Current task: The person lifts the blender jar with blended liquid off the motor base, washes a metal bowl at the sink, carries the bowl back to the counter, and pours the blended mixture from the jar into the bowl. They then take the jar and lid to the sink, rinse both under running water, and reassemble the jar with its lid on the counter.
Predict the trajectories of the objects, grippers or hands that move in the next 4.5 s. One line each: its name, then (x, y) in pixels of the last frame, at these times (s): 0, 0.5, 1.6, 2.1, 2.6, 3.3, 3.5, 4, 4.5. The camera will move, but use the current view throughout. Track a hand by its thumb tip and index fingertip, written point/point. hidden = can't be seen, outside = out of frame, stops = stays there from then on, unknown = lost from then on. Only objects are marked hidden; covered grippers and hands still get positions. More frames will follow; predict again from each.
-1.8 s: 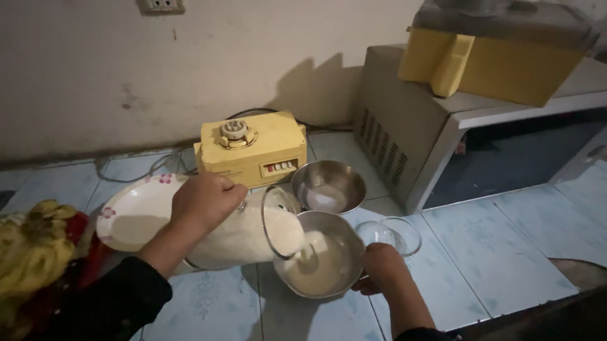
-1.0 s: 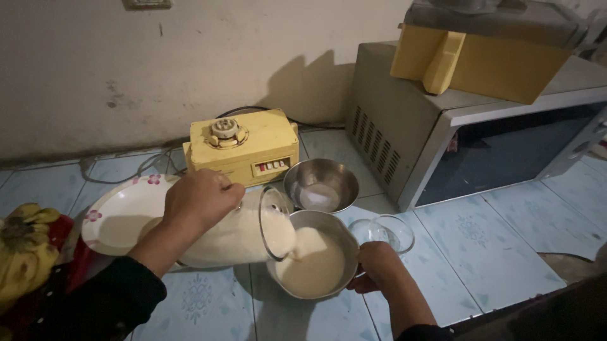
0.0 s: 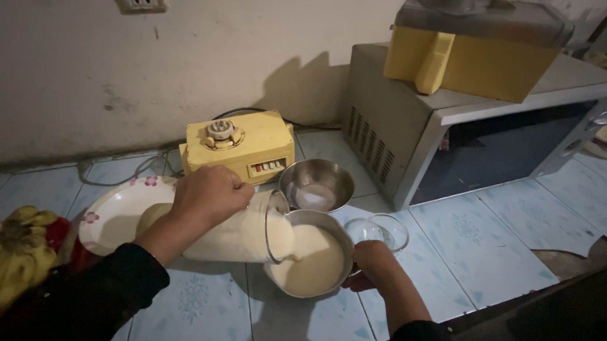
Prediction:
clear blender jar with cream base: (226, 232) (227, 227) (232, 210) (236, 207) (236, 197) (223, 186) (219, 181) (220, 178) (220, 173)
left hand: (248, 188)/(234, 200) (260, 185)/(248, 191) (288, 184)/(274, 187) (292, 187)/(277, 189) (300, 193)/(285, 194) (289, 214)/(290, 207) (288, 215)/(291, 207) (294, 217)/(298, 212) (296, 217)/(301, 210)
right hand: (351, 252)/(343, 263) (350, 252)/(343, 266) (347, 252)/(341, 260) (350, 226)/(357, 219) (293, 241)/(282, 254) (294, 241)/(284, 255) (290, 244)/(279, 257) (287, 251)/(278, 262) (287, 247)/(278, 256)

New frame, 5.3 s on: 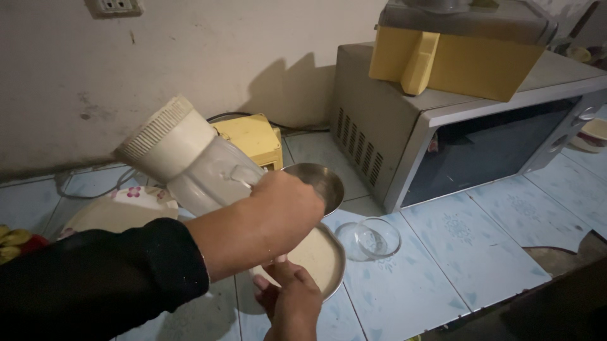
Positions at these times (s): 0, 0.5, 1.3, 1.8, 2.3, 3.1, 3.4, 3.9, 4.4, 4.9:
clear blender jar with cream base: (212, 180) (217, 180) (222, 180) (221, 176) (221, 175) (221, 186) (216, 186) (214, 194) (202, 211) (196, 212)
left hand: (285, 235)/(293, 222) (290, 236)/(297, 224) (289, 239)/(300, 224) (295, 230)/(304, 220) (300, 230)/(308, 218) (300, 223)/(301, 220) (298, 225)/(299, 221) (292, 230)/(296, 222) (272, 239)/(266, 220) (267, 238)/(255, 220)
right hand: (282, 253)/(275, 262) (286, 253)/(278, 267) (291, 251)/(282, 266) (294, 251)/(284, 263) (295, 252)/(285, 265) (295, 257)/(284, 270) (290, 256)/(282, 267) (291, 260)/(284, 272) (276, 262)/(273, 278) (271, 261)/(269, 277)

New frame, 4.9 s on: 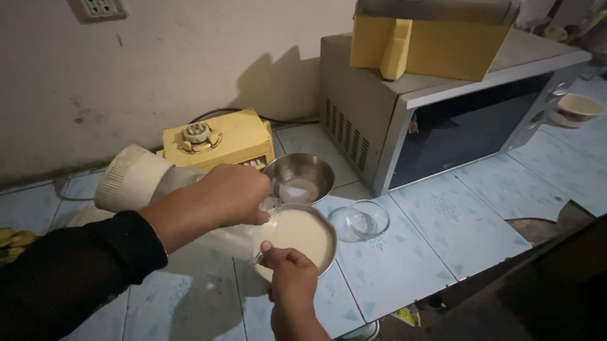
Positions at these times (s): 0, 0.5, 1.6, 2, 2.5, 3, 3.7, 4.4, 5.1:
clear blender jar with cream base: (192, 201) (182, 214) (218, 219) (198, 213) (200, 212) (199, 216) (199, 216) (199, 216) (201, 227)
white blender lid with blue center: hidden hidden hidden hidden hidden hidden (248, 194) (185, 174) (189, 174)
left hand: (261, 221)/(249, 205) (253, 215)/(242, 200) (190, 177)/(193, 193) (154, 202)/(160, 215) (157, 220)/(164, 232) (200, 174)/(206, 177) (209, 183)/(214, 174) (164, 212)/(167, 190) (138, 194)/(165, 214)
right hand: (266, 242)/(266, 258) (260, 236)/(261, 253) (242, 213)/(287, 180) (209, 213)/(237, 175) (241, 198)/(252, 156) (268, 196)/(266, 190) (246, 209)/(244, 194) (214, 154)/(230, 145) (202, 166)/(237, 160)

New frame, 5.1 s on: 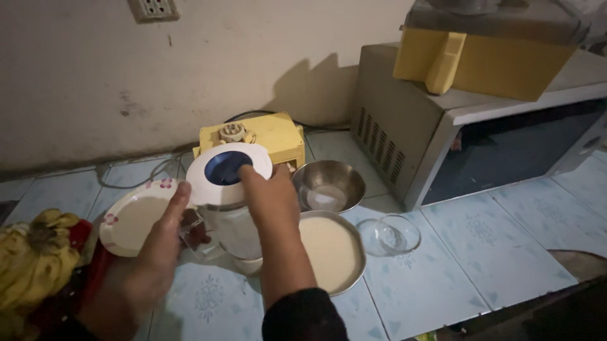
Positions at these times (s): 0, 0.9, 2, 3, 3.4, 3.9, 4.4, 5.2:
clear blender jar with cream base: (235, 225) (283, 306) hidden hidden hidden hidden hidden hidden
white blender lid with blue center: (229, 172) (276, 195) hidden hidden hidden hidden hidden hidden
left hand: (180, 188)/(202, 210) (198, 211)/(225, 229) unknown
right hand: (244, 166)/(275, 163) (302, 194)/(351, 215) unknown

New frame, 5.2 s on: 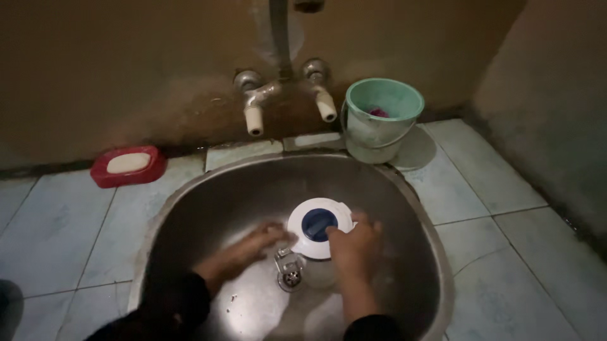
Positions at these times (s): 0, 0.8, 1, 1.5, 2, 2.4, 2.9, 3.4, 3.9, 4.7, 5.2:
white blender lid with blue center: (320, 226) (303, 182) (300, 183) (299, 189) (317, 215) (331, 205) (332, 183) (306, 181) (307, 181) (331, 169) (329, 176)
left hand: (290, 233)/(286, 228) (270, 112)/(261, 117) (264, 106)/(260, 111) (275, 145)/(270, 155) (305, 213)/(316, 205) (328, 190)/(340, 170) (315, 190)/(318, 177) (296, 203)/(303, 183) (298, 193)/(308, 180) (331, 187)/(338, 152) (305, 157)/(330, 173)
right hand: (332, 231)/(356, 215) (312, 193)/(308, 173) (308, 192)/(301, 176) (311, 198)/(300, 181) (307, 173)/(306, 164) (342, 186)/(339, 171) (354, 196)/(361, 193) (301, 202)/(313, 181) (308, 199)/(316, 170) (351, 159)/(319, 170) (304, 193)/(321, 171)

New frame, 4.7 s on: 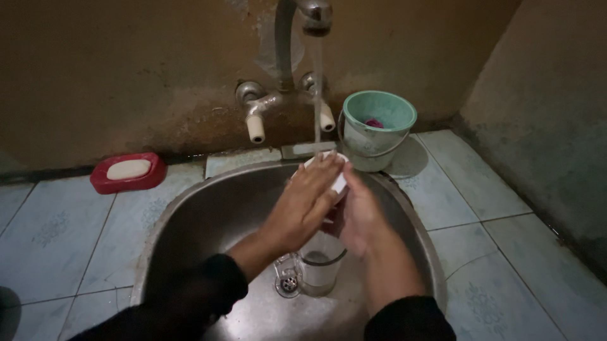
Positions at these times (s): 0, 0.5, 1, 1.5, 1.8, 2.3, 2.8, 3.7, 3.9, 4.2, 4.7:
white blender lid with blue center: (330, 175) (327, 182) (316, 212) (317, 206) (313, 194) (320, 214) (323, 189) (319, 184) (323, 180) (307, 175) (280, 173)
left hand: (330, 192)/(337, 159) (305, 164)/(328, 180) (315, 216)/(322, 200) (317, 198)/(325, 189) (311, 184)/(322, 185) (319, 191)/(326, 193) (299, 183)/(295, 175) (296, 192)/(302, 172) (294, 181)/(295, 161) (295, 159)/(312, 175) (272, 152)/(273, 146)
right hand: (349, 166)/(318, 176) (304, 199)/(320, 177) (308, 184)/(306, 178) (315, 182)/(312, 173) (315, 180)/(315, 171) (323, 175)/(331, 163) (344, 183)/(356, 179) (347, 175)/(355, 169) (347, 171)/(350, 165) (309, 179)/(317, 167) (321, 185)/(319, 175)

